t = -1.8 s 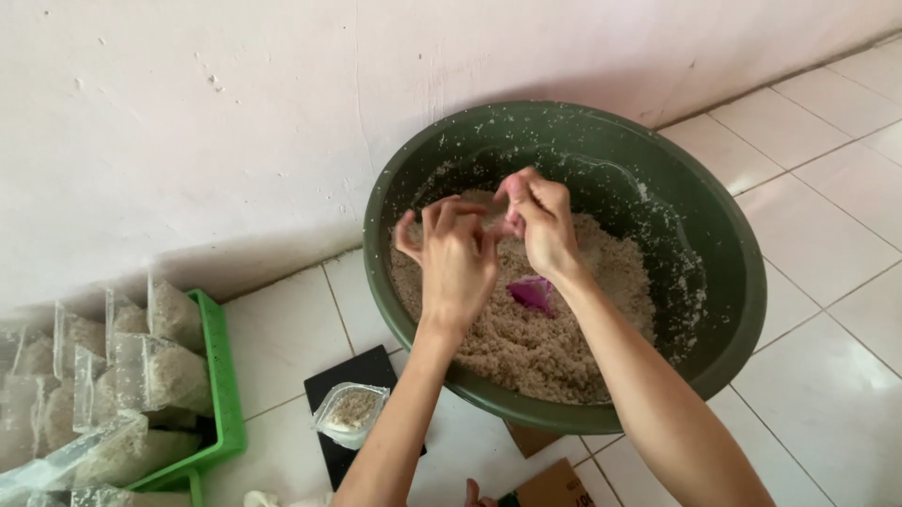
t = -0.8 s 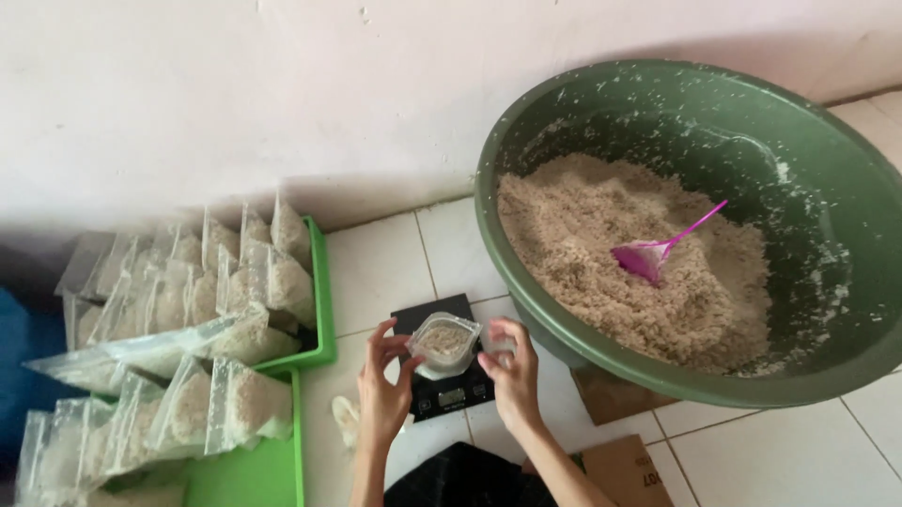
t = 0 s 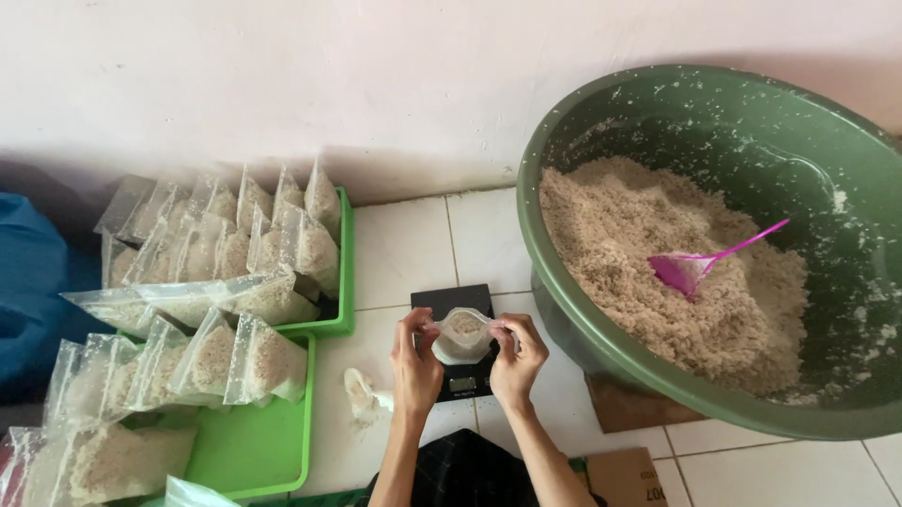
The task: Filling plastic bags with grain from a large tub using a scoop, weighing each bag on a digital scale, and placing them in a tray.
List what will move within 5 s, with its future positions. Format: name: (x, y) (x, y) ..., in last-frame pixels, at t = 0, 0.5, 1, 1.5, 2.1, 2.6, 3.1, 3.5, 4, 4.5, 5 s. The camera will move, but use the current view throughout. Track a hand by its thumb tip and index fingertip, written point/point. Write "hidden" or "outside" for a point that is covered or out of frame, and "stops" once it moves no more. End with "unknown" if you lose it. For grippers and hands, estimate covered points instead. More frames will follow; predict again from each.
clear plastic bag of grain: (464, 335) (463, 337) (465, 336) (461, 337) (459, 340) (464, 343) (467, 345) (468, 347) (465, 349) (463, 337) (419, 349)
left hand: (427, 340)/(428, 313) (430, 332)/(438, 313) (437, 328)/(441, 324) (443, 335)/(436, 319) (436, 329)/(448, 321) (459, 344)/(460, 325) (449, 330)/(454, 328) (451, 333)/(456, 330) (454, 331)/(454, 335) (446, 321)/(446, 323) (379, 345)/(401, 332)
right hand: (496, 331)/(493, 326) (487, 322)/(489, 321) (495, 317)/(490, 329) (481, 326)/(482, 314) (491, 319)/(480, 328) (473, 326)/(472, 327) (486, 319)/(476, 344) (483, 326)/(478, 347) (473, 328)/(470, 345) (472, 341)/(495, 312) (487, 334)/(511, 308)

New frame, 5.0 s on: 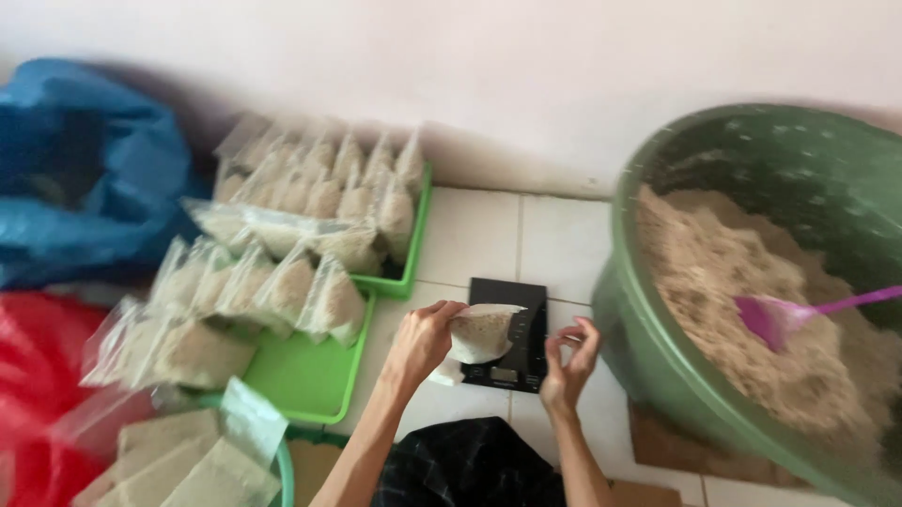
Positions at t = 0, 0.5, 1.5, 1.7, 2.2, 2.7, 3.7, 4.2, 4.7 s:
clear plastic bag of grain: (482, 332) (299, 360) (231, 366) (243, 360) stops
clear plastic bag: (254, 420) (254, 420) (254, 420) (254, 420) (254, 420) (254, 420) (245, 418) (209, 436) (437, 389)
left hand: (447, 319)/(469, 312) (229, 399)/(239, 360) (190, 363)/(178, 371) (206, 348)/(193, 352) (189, 350)/(196, 311) (204, 329)/(188, 320) (279, 444)/(194, 398) (252, 453)/(126, 416) (448, 426)/(413, 336)
right hand: (548, 336)/(577, 317) (518, 334)/(525, 329) (520, 347)/(515, 336) (521, 347)/(515, 337) (519, 345)/(513, 338) (512, 348)/(507, 340) (518, 350)/(512, 341) (501, 355)/(499, 347) (471, 412)/(467, 335)

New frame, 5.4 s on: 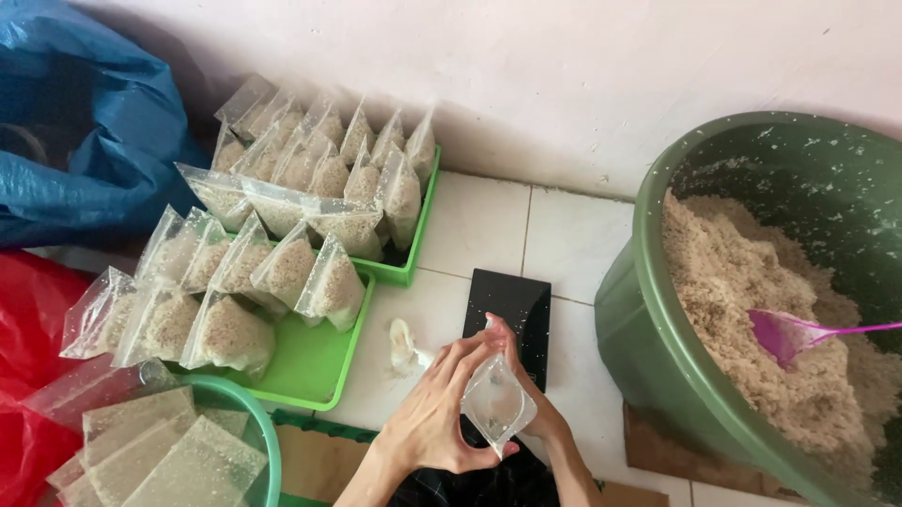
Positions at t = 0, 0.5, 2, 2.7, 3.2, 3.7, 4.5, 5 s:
clear plastic bag: (496, 401) (508, 400) (505, 395) (868, 209) (856, 220) (850, 225) (846, 231) (835, 238)
magenta plastic scoop: (799, 334) (799, 334) (799, 334) (799, 334) (791, 359) (756, 331) outside outside
left hand: (508, 450)/(496, 347) (519, 450)/(506, 335) (525, 431)/(508, 338) (854, 339)/(878, 125) (874, 288)/(866, 169) (864, 290)/(858, 174) (861, 302)/(833, 184) (842, 299)/(836, 192)
right hand: (475, 373)/(492, 317) (479, 372)/(490, 319) (485, 407)/(490, 330) (808, 363)/(812, 344) (827, 368)/(853, 386) (807, 355)/(814, 363) outside outside

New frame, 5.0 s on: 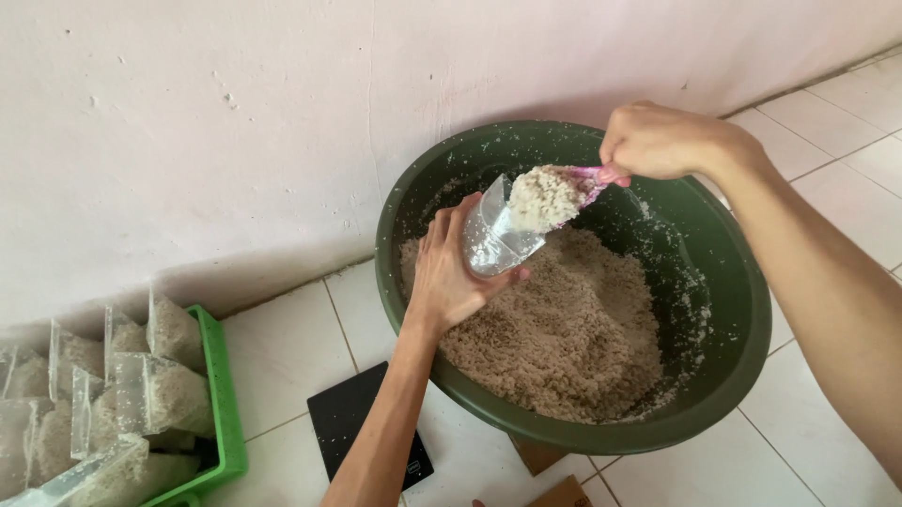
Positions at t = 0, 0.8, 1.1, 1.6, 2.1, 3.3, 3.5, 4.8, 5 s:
magenta plastic scoop: (555, 193) (615, 234) (610, 292) (599, 320) (595, 212) (529, 181) (577, 175) (572, 273) (593, 224)
right hand: (620, 170)/(626, 187) (651, 228)/(655, 228) (644, 302)/(653, 294) (636, 303)/(647, 321) (654, 192)/(654, 213) (582, 176)/(593, 192) (624, 172)/(630, 186) (611, 257)/(627, 274) (638, 203)/(644, 229)

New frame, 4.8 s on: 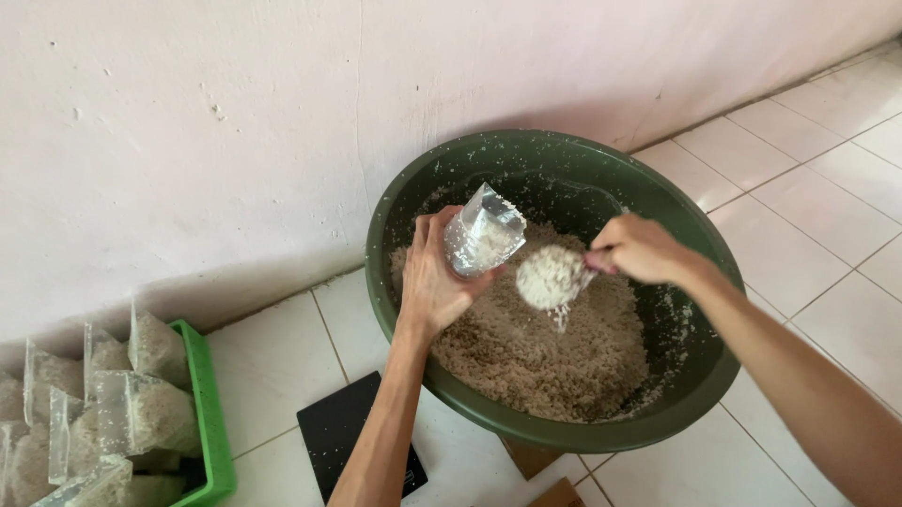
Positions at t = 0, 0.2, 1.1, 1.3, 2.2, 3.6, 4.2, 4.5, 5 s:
magenta plastic scoop: (560, 275) (578, 226) (498, 204) (501, 202) (554, 217) (540, 163) (562, 191) (551, 286) (557, 321)
right hand: (597, 258)/(612, 274) (621, 205)/(627, 230) (515, 187)/(524, 202) (515, 173)/(528, 175) (616, 201)/(611, 199) (595, 159)/(590, 146) (614, 187)/(612, 172) (577, 277)/(585, 273) (602, 307)/(610, 318)

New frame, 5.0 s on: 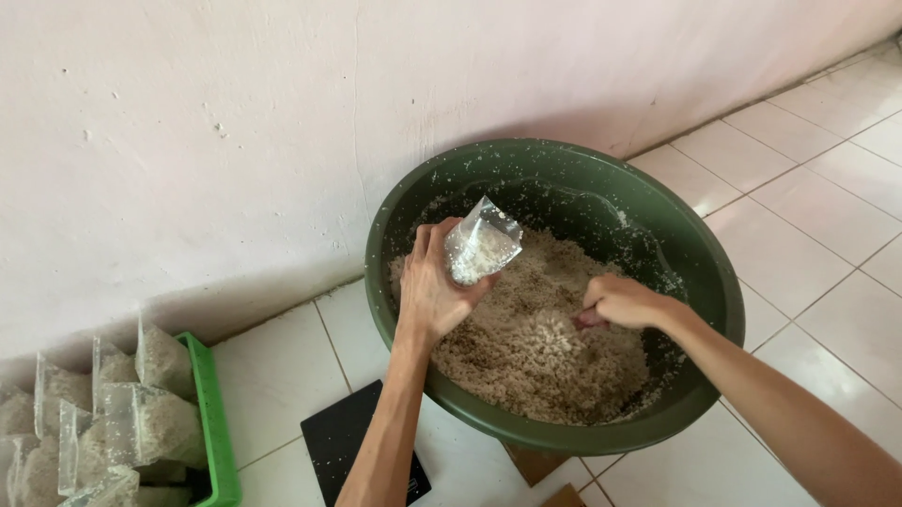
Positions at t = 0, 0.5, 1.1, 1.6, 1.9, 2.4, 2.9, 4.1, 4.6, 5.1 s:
clear plastic bag: (481, 244) (483, 244) (480, 244) (480, 243) (468, 240) (455, 224) (457, 239) (462, 238) (444, 235) (452, 245)
magenta plastic scoop: (558, 331) (570, 207) (536, 199) (564, 204) (525, 284) (516, 292) (537, 254) (540, 178) (511, 294) (512, 304)
left hand: (495, 280)/(462, 226) (497, 279)/(463, 226) (496, 278)/(461, 225) (497, 275)/(463, 225) (496, 261)/(453, 222) (499, 237)/(447, 188) (497, 258)/(451, 212) (480, 270)/(441, 212) (482, 242)/(438, 211) (487, 262)/(447, 226)
right hand: (603, 316)/(611, 327) (619, 180)/(636, 205) (589, 167)/(596, 186) (609, 189)/(618, 212) (555, 267)/(567, 280) (549, 273)/(557, 286) (579, 245)/(586, 264) (593, 153)/(623, 177) (536, 271)/(549, 282) (534, 284)/(540, 269)

